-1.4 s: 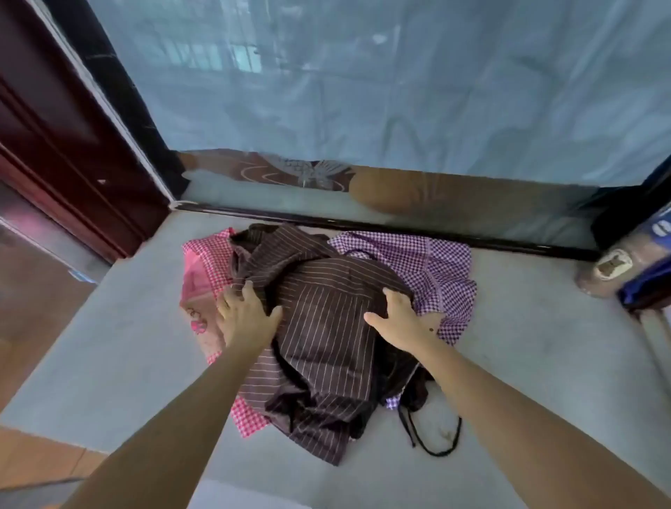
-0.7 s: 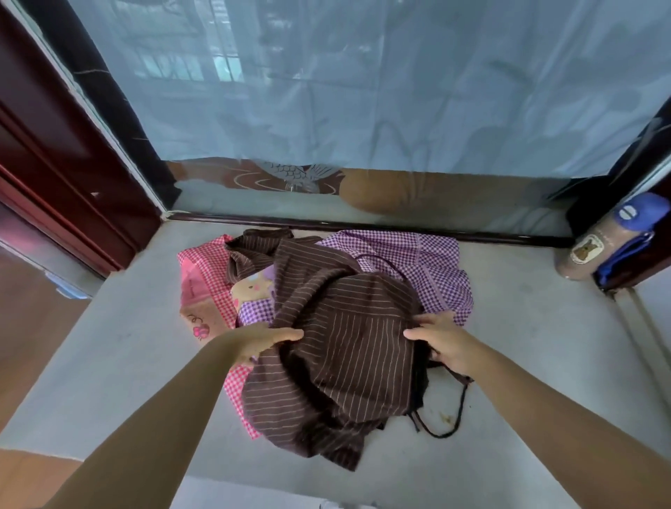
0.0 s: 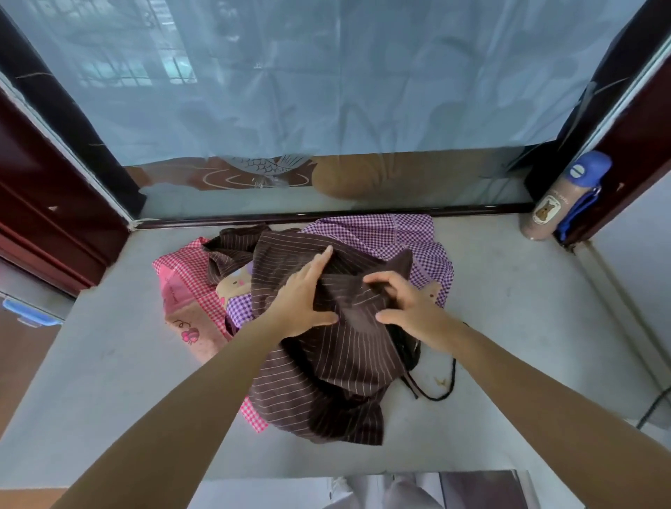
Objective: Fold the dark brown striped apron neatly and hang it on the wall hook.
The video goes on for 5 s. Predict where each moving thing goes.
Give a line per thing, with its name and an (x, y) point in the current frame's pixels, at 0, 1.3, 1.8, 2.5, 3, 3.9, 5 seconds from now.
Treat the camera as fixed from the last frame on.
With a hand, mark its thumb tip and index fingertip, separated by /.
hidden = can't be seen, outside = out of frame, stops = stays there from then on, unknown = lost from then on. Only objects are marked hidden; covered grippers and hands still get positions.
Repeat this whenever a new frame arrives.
dark brown striped coffee apron: (327, 336) (369, 365) (357, 390) (365, 421) (368, 402) (387, 433) outside
left hand: (337, 315)/(337, 257) (308, 329)/(315, 318) (329, 411)/(293, 352) (359, 416)/(365, 419) (317, 402)/(316, 394) (369, 419)/(349, 417) outside
right hand: (375, 320)/(361, 285) (419, 358)/(409, 338) (417, 353)/(406, 340) (366, 395)/(364, 398) (407, 376)/(406, 382) (462, 386)/(458, 392) outside

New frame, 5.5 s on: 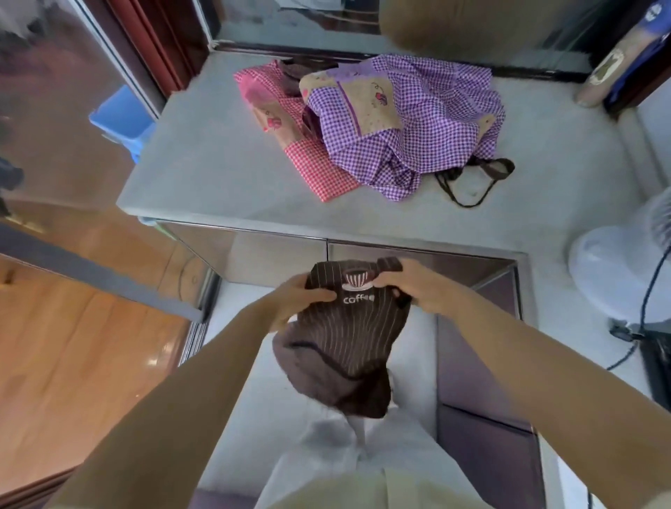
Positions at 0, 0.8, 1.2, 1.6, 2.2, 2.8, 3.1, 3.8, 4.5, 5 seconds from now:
dark brown striped coffee apron: (346, 341) (380, 295) (366, 281) (363, 311) (357, 344) (377, 321) (361, 296) (369, 302) (383, 323) (368, 342)
left hand: (336, 298)/(336, 283) (353, 264)/(364, 250) (352, 250)/(358, 244) (324, 289)/(318, 280) (308, 332)/(304, 324) (306, 251)/(311, 251) (297, 253)/(299, 249) (304, 246)/(290, 226) (283, 278)/(293, 279) (304, 274)/(308, 260)
right hand: (374, 286)/(372, 283) (413, 302)/(418, 299) (416, 256)/(415, 267) (425, 294)/(425, 300) (429, 331)/(428, 336) (438, 239)/(432, 242) (426, 260)/(424, 263) (454, 225)/(452, 221) (432, 258)/(429, 261) (392, 333)/(384, 334)

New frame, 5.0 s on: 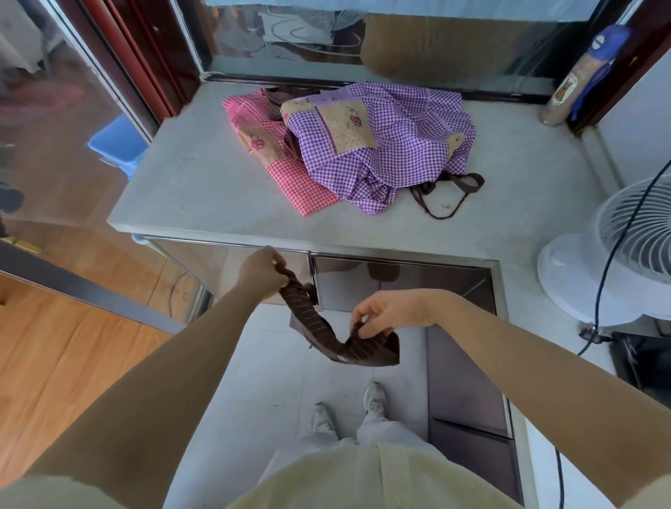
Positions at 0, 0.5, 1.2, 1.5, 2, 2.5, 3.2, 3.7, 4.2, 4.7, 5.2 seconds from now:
dark brown striped coffee apron: (338, 344) (340, 332) (334, 294) (325, 293) (338, 315) (320, 313) (301, 309) (319, 309) (392, 192) (368, 151) (328, 147)
left hand: (278, 281)/(282, 268) (332, 272)/(331, 252) (324, 254)/(325, 219) (323, 229)/(325, 228) (315, 226)/(318, 224) (324, 244)/(335, 246) (296, 242)/(308, 242) (277, 216)/(292, 210) (268, 126)/(274, 126) (244, 80)/(248, 83) (299, 91)/(306, 82)
right hand: (359, 334)/(351, 335) (346, 272)/(338, 261) (337, 246)/(341, 243) (335, 266)/(346, 249) (387, 331)/(396, 314) (339, 297)/(345, 268) (327, 285)/(327, 280) (351, 299)/(352, 291) (399, 155)/(408, 165) (354, 102)/(353, 109) (319, 110)/(321, 114)

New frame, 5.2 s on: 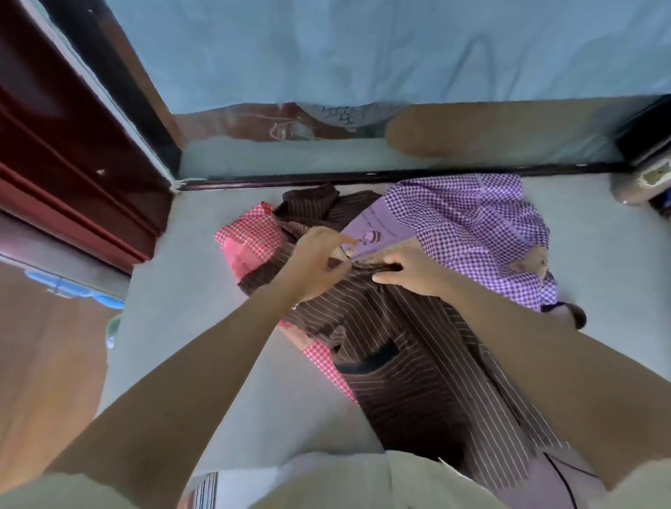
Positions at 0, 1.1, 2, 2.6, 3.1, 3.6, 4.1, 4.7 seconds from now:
dark brown striped coffee apron: (404, 346) (423, 359) (423, 318) (422, 320) (424, 320) (419, 330) (412, 339) (413, 350)
left hand: (346, 263)/(352, 242) (358, 275)/(359, 269) (294, 314)/(285, 303) (395, 279)/(389, 262) (371, 254)/(366, 264) (355, 270)/(356, 265) (373, 311)/(363, 323) (356, 304)/(353, 306)
right hand: (373, 277)/(371, 271) (481, 350)/(492, 320) (505, 246)/(505, 246) (487, 314)/(482, 289) (438, 260)/(428, 245) (415, 256)/(416, 264) (413, 265)/(430, 258) (388, 271)/(385, 275)

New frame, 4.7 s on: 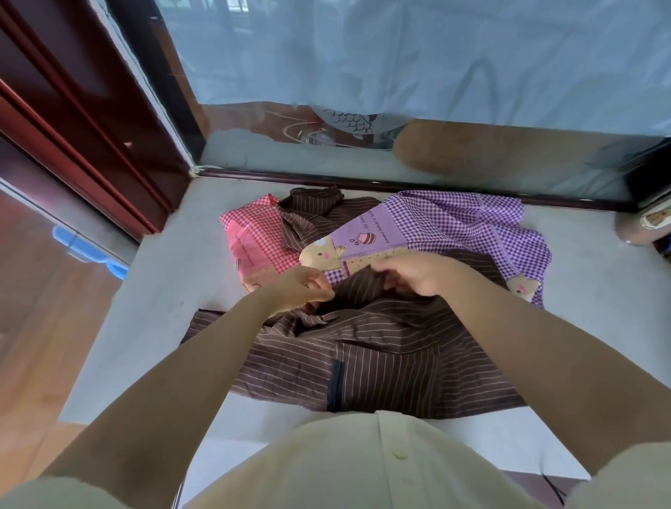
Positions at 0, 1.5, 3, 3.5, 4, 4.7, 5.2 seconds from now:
dark brown striped coffee apron: (383, 344) (374, 319) (368, 317) (367, 313) (367, 311) (382, 307) (377, 303)
left hand: (334, 291)/(332, 293) (310, 260)/(308, 260) (303, 247)/(303, 248) (306, 231)/(307, 242) (314, 244)/(316, 245) (307, 235)/(311, 244) (311, 230)/(311, 239)
right hand: (370, 266)/(368, 270) (377, 254)/(379, 263) (309, 264)/(312, 252) (323, 222)/(327, 226) (327, 240)/(332, 247) (431, 230)/(430, 231) (390, 207)/(387, 191)

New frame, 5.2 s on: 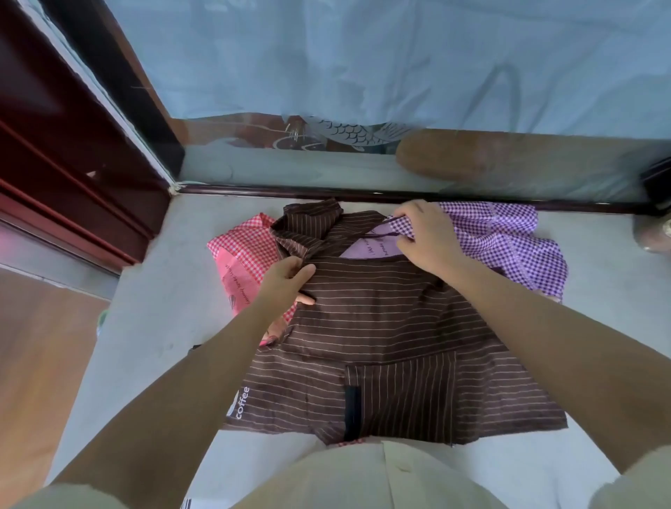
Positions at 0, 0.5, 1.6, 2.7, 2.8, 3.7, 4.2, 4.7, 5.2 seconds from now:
dark brown striped coffee apron: (390, 346) (385, 343) (386, 347) (360, 354) (362, 352) (380, 375) (392, 357) (402, 366) (399, 356)
left hand: (311, 265)/(311, 275) (312, 263)/(303, 279) (201, 382)/(189, 376) (143, 426)/(146, 405) (133, 433)/(141, 408) (377, 386)/(379, 345) (412, 359)/(394, 332) (429, 322)/(413, 282) (428, 308)/(409, 266)
right hand: (399, 234)/(394, 216) (332, 226)/(331, 228) (271, 386)/(259, 353) (265, 398)/(253, 357) (260, 401)/(248, 362) (382, 360)/(389, 325) (519, 385)/(515, 372) (487, 283)/(466, 276) (492, 285)/(509, 289)

